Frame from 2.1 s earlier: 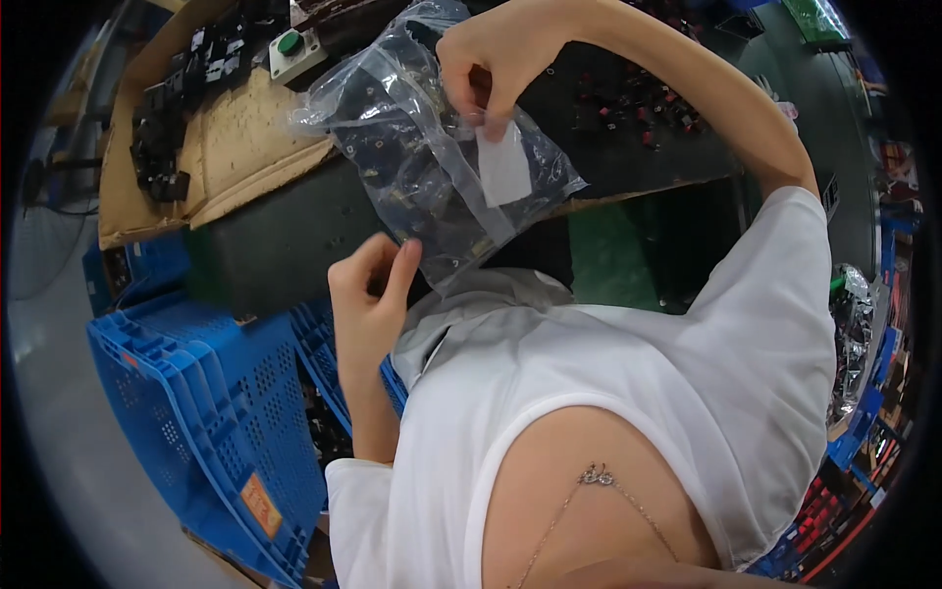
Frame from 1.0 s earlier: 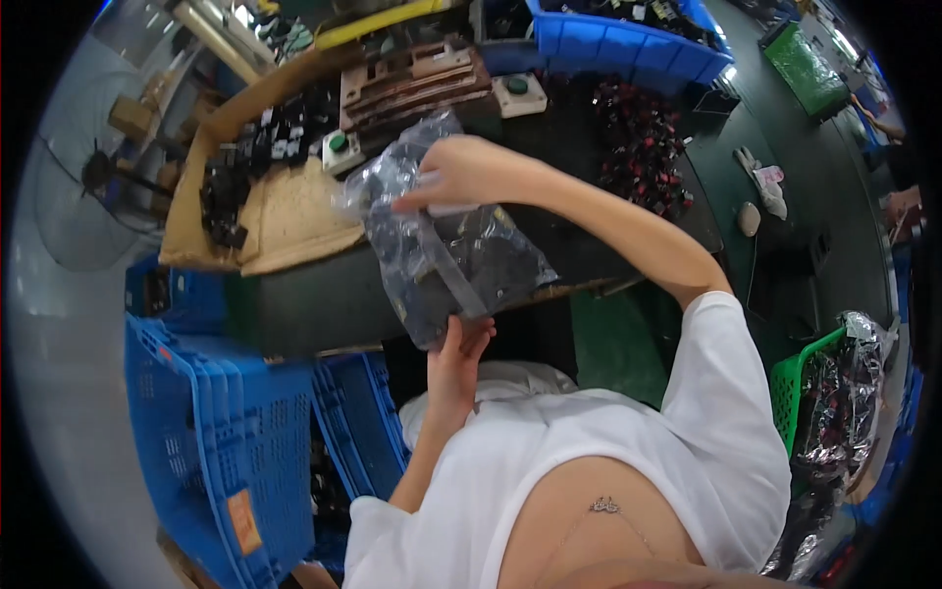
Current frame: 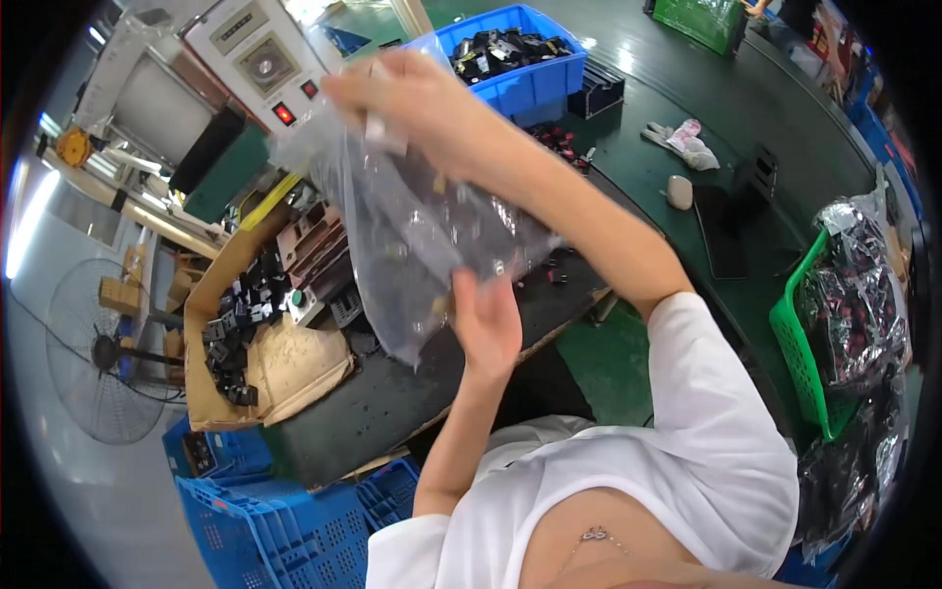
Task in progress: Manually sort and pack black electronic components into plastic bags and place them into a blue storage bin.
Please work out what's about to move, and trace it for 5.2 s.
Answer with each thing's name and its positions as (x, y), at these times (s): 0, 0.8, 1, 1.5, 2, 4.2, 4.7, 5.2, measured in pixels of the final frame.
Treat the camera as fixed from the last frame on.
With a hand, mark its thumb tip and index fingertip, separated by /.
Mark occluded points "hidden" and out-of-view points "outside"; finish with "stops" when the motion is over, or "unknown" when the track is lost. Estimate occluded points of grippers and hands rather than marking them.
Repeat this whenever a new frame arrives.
clear plastic bag of black components: (419, 214) (414, 49) (406, 25) (427, 27) (486, 47) (467, 7) (458, 18) (467, 29)
left hand: (457, 273)/(447, 230) (470, 81)/(423, 66) (437, 60)/(378, 35) (380, 44)/outside (433, 71)/(449, 37) (377, 6)/outside (405, 23)/outside (401, 37)/(400, 31)
right hand: (324, 84)/(355, 122) outside (447, 3)/(425, 4) (424, 40)/(431, 49) (431, 9)/(433, 5) outside outside outside

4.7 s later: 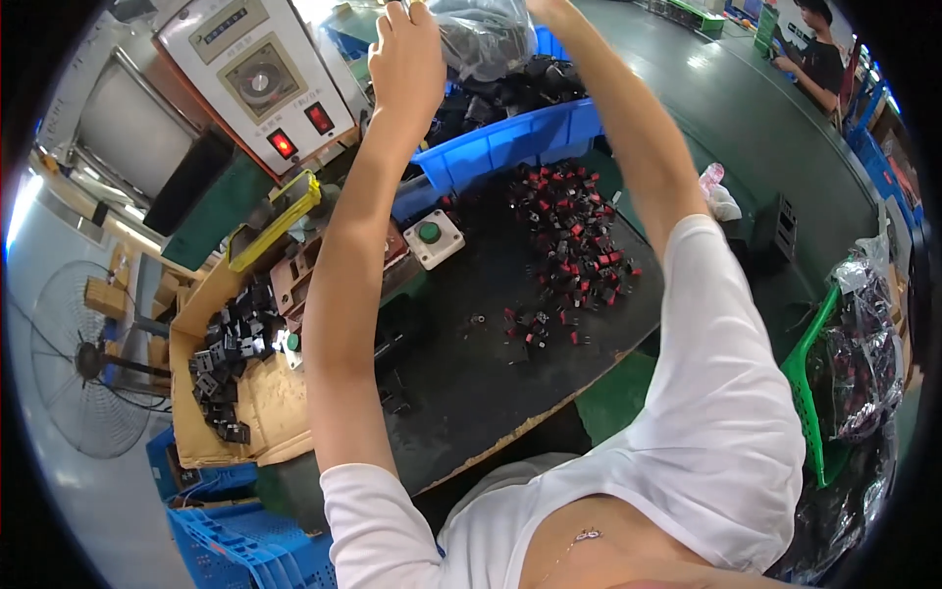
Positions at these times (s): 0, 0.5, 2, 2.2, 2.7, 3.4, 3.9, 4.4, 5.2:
clear plastic bag of black components: (480, 35) (487, 48) (446, 53) (454, 63) (444, 76) (473, 85) (414, 52) (479, 40) (541, 64)
left hand: (426, 38)/(417, 8) (418, 53)/(417, 45) (383, 36)/(377, 38) (381, 52)/(375, 57) (398, 91)/(401, 83) (433, 121)/(406, 128) (412, 25)/(433, 42) (381, 74)/(390, 75) (451, 43)/(444, 55)
right hand: outside outside outside/(453, 3) (439, 4)/(443, 4) outside/(469, 4) (504, 84)/(547, 116) outside outside (646, 35)/(639, 66)

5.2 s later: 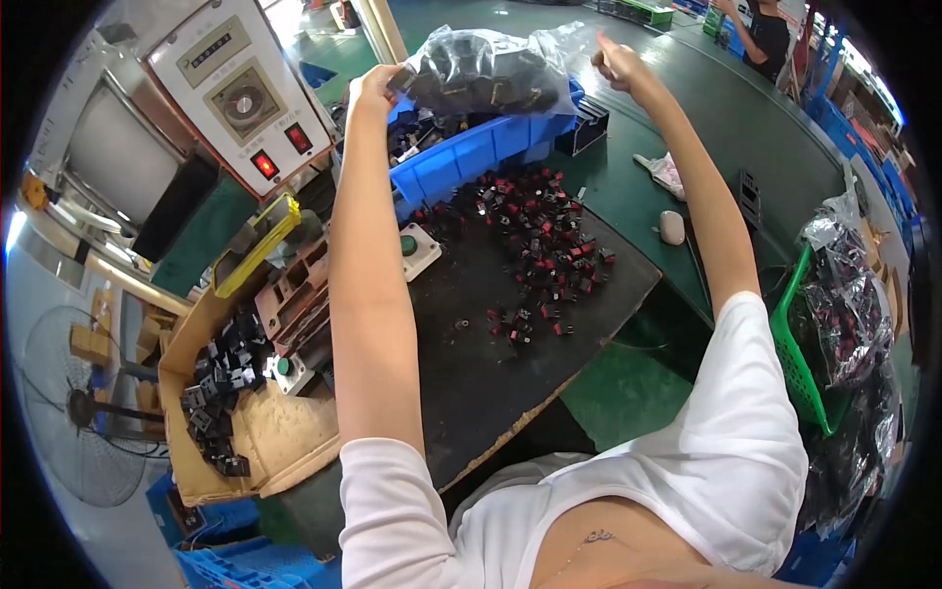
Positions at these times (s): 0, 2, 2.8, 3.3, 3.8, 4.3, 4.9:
clear plastic bag of black components: (489, 71) (426, 34) (459, 45) (401, 43) (436, 40) (443, 52) (413, 48)
left hand: (399, 60)/(393, 72) (331, 18)/(347, 25) (357, 35)/(380, 50) (348, 35)/(368, 44) (344, 40)/(368, 47) (341, 20)/(357, 37) (319, 20)/(334, 42)
right hand: (589, 30)/(585, 61) outside (450, 1)/outside (471, 0)/(477, 5) outside/(480, 4) (470, 4)/(471, 1) outside

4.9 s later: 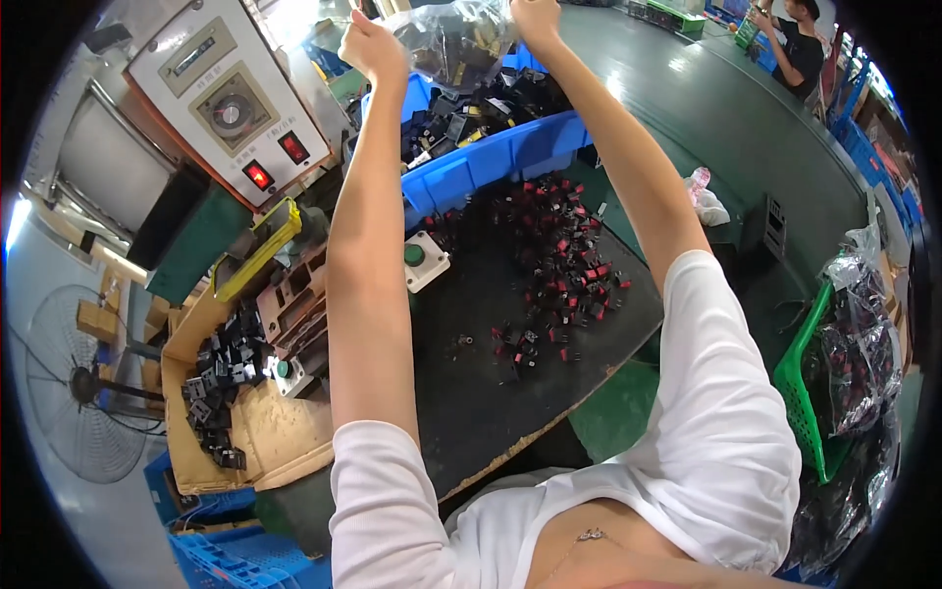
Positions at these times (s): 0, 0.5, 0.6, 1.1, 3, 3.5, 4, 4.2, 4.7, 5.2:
clear plastic bag of black components: (456, 43) (471, 76) (462, 80) (461, 49) (441, 51) (523, 50) (542, 64) (470, 52) (487, 64) (463, 42)
left hand: (359, 8)/(375, 31) (389, 51)/(391, 73) (397, 47)/(395, 64) (381, 30)/(396, 43) (344, 31)/(356, 26) (452, 14)/(462, 19) (469, 81)/(477, 81) (381, 24)/(401, 25) (422, 68)/(422, 81) (391, 38)/(403, 26)
right hand: outside (510, 12)/(530, 36) (499, 23)/(527, 34) outside outside outside (602, 5)/(590, 13) outside/(502, 4) (553, 49)/(591, 65) outside/(547, 2)

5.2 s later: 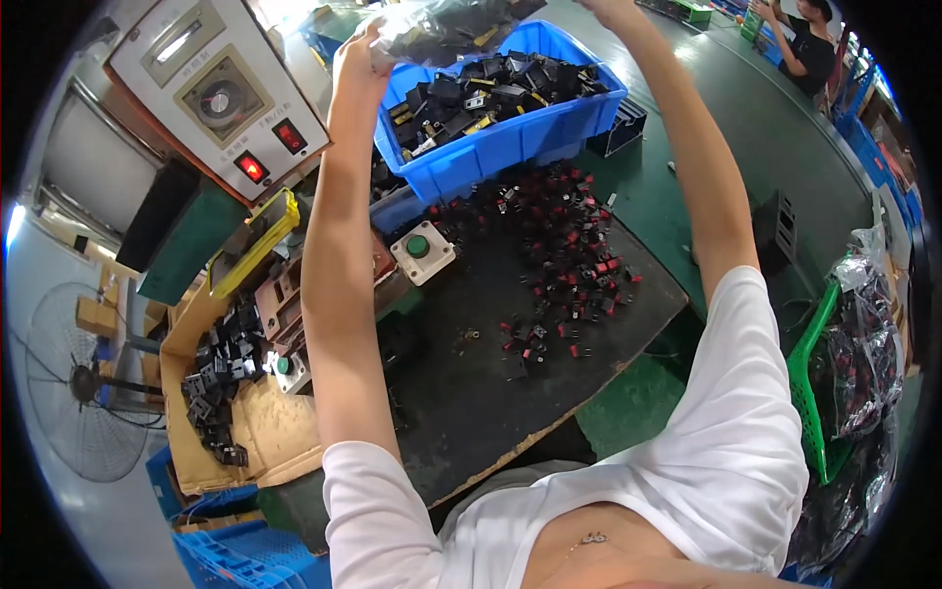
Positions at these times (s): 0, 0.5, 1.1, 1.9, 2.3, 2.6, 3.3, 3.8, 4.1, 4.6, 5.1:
clear plastic bag of black components: (456, 27) (485, 47) (434, 40) (431, 26) (452, 39) (454, 48) (468, 13) (480, 42) (439, 66) (465, 17) (468, 11)
left hand: (380, 23)/(393, 10) (419, 46)/(426, 51) (370, 42)/(380, 37) (387, 38)/(385, 33) (390, 27)/(394, 37) (394, 32)/(403, 46) (386, 16)/(400, 16) (397, 24)/(406, 32) (372, 56)/(373, 61) (398, 34)/(405, 19) (375, 6)/outside
right hand: outside (551, 16)/(563, 21) outside outside outside outside outside outside/(568, 21) (490, 19)/(496, 28) outside outside

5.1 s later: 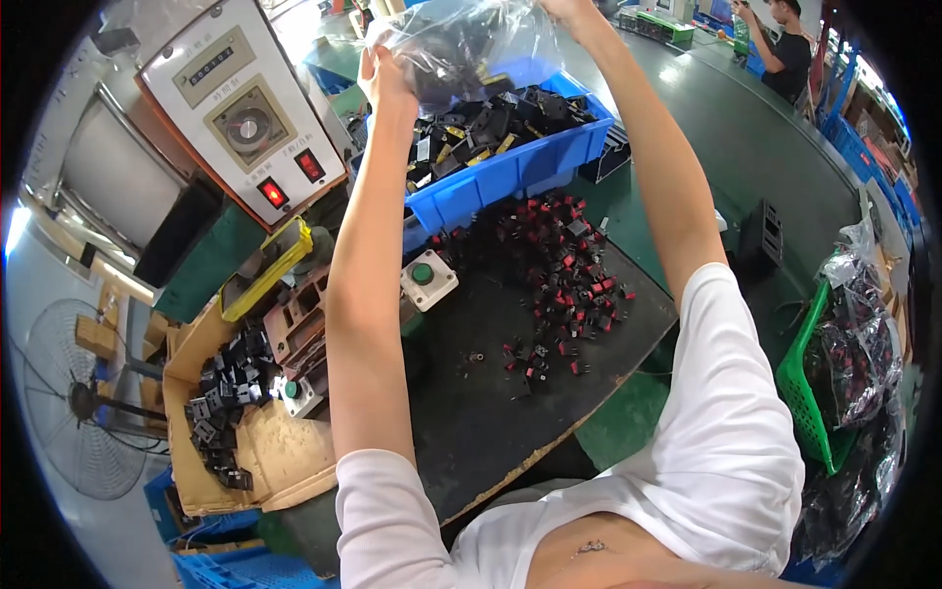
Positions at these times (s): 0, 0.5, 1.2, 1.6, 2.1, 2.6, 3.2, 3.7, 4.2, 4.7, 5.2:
clear plastic bag of black components: (468, 47) (483, 63) (470, 89) (462, 62) (477, 47) (472, 52) (486, 42) (489, 48) (495, 50) (483, 37) (503, 38)
left hand: (382, 41)/(386, 32) (397, 40)/(403, 30) (410, 60)/(409, 70) (395, 40)/(397, 25) (377, 18)/(380, 8) (392, 18)/(401, 13) (422, 39)/(429, 49) (418, 46)/(428, 49) (408, 39)/(416, 38) (414, 42)/(417, 47) (430, 53)/(430, 49)
right hand: outside (535, 5)/(532, 11) (489, 27)/(495, 26) outside outside outside outside outside (571, 42)/(588, 56) outside outside

